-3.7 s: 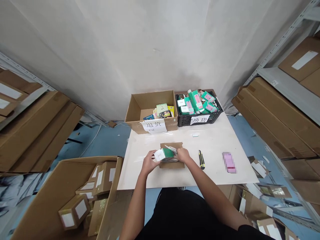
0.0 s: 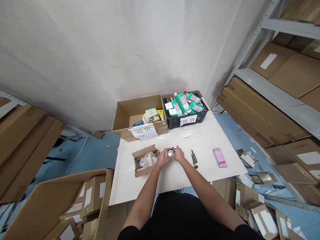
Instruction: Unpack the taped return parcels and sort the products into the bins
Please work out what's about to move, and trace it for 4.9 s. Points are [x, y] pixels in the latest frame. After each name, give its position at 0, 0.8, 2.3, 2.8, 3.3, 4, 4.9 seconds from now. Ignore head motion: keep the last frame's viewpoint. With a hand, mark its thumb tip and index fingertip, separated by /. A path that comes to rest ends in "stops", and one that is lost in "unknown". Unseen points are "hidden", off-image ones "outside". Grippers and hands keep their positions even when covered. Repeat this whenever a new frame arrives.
green and white product carton: [170, 155] [172, 154] [177, 162] [177, 162] [177, 162] hidden [173, 154]
white bottle with silver cap: [170, 153] [174, 142] [173, 140] [174, 139] [175, 142] [173, 143] [164, 145]
left hand: [171, 159]/[168, 149] [174, 159]/[169, 149] [177, 139]/[160, 120] [177, 138]/[162, 121] [177, 139]/[165, 123] [174, 140]/[162, 124] [166, 141]/[156, 133]
right hand: [170, 158]/[172, 153] [174, 142]/[175, 135] [172, 155]/[183, 131] [174, 155]/[183, 132] [172, 156]/[182, 133] [170, 156]/[181, 134] [174, 156]/[174, 147]

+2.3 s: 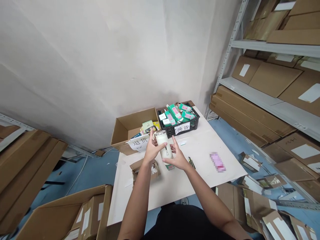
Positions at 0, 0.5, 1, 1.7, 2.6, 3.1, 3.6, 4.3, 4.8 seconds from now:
white bottle with silver cap: [164, 145] [165, 144] [166, 147] [164, 148] [158, 152] [160, 154] [169, 162] hidden hidden
left hand: [166, 143]/[152, 129] [167, 142]/[154, 130] [167, 144]/[157, 131] [164, 144]/[154, 133] [159, 148]/[151, 142] [165, 154]/[158, 147] [171, 166]/[168, 156] [170, 161]/[169, 157] [167, 166]/[167, 161]
right hand: [164, 159]/[173, 136] [166, 160]/[173, 138] [165, 161]/[173, 139] [163, 161]/[172, 139] [170, 163]/[170, 155] [174, 158]/[173, 161] [173, 157]/[174, 162] [170, 168]/[170, 161] [173, 167]/[172, 162]

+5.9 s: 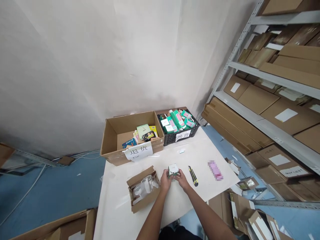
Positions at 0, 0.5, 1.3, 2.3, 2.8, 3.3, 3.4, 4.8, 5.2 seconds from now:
small open cardboard box: [144, 189] [144, 189] [144, 189] [144, 189] [144, 189] [147, 189] [147, 189] outside outside
green and white product carton: [174, 171] [176, 147] [192, 119] stops
left hand: [172, 175]/[170, 171] [174, 152]/[172, 147] unknown
right hand: [174, 175]/[175, 170] [179, 151]/[179, 147] [193, 121]/[190, 117] [198, 131]/[196, 123] [177, 151]/[172, 142] [159, 198]/[153, 193] [160, 199]/[154, 194] outside outside

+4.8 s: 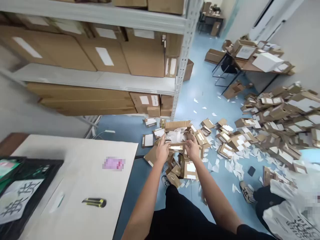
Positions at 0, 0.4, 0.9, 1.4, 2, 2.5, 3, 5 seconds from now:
small open cardboard box: [178, 136] [207, 131] hidden hidden hidden hidden hidden hidden
left hand: [168, 145]/[171, 143] [192, 135]/[197, 126] [175, 137]/[177, 130] [119, 178]/[115, 168] outside unknown
right hand: [186, 145]/[185, 143] [207, 142]/[208, 138] [188, 141]/[186, 137] [132, 163]/[126, 158] outside unknown

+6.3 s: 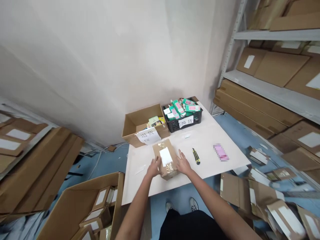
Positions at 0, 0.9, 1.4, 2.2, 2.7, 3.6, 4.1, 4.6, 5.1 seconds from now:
taped parcel with white label: [166, 159] [166, 156] [167, 157] [163, 157] [165, 158] [163, 156] [157, 158] [159, 158] [160, 159]
yellow and black utility knife: [196, 156] [192, 155] [166, 144] [165, 151] [174, 174] [177, 159] [182, 151] [178, 160] [175, 165]
left hand: [163, 174]/[161, 157] [163, 172]/[160, 154] [165, 175]/[162, 156] [165, 175]/[162, 155] [165, 174]/[162, 155] [165, 172]/[161, 156] [164, 167]/[162, 158] stops
right hand: [178, 166]/[175, 154] [193, 160]/[195, 159] [170, 150]/[168, 144] [167, 157]/[166, 149] [178, 182]/[175, 172] [174, 162]/[174, 167] [179, 154]/[181, 154] [178, 166]/[179, 159] [176, 171]/[177, 163]

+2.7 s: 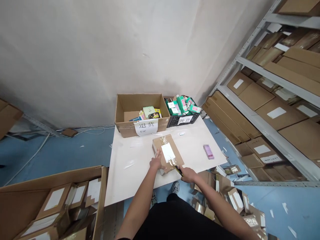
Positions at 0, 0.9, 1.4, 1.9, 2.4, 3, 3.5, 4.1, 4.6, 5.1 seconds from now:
taped parcel with white label: [167, 153] [165, 152] [161, 153] [161, 154] [161, 154] [162, 153] [157, 151] [157, 151] [157, 153] [159, 157]
yellow and black utility knife: [178, 170] [179, 156] [185, 148] [180, 157] [179, 161] [183, 158] [175, 141] [173, 140] [175, 143] [177, 152]
left hand: [166, 170]/[162, 150] [168, 168]/[162, 152] [167, 163]/[163, 153] [166, 164]/[164, 154] [166, 164]/[164, 154] [156, 157]/[154, 151] [155, 161]/[151, 161] [157, 163]/[156, 162] [162, 165]/[158, 155] [164, 165]/[160, 154]
right hand: [183, 177]/[178, 168] [175, 158]/[174, 163] [183, 150]/[183, 151] [181, 162]/[181, 155] [180, 167]/[180, 160] [176, 164]/[182, 158] [173, 144]/[174, 144] [170, 146]/[174, 144] [171, 149]/[176, 148] [180, 156]/[177, 150]

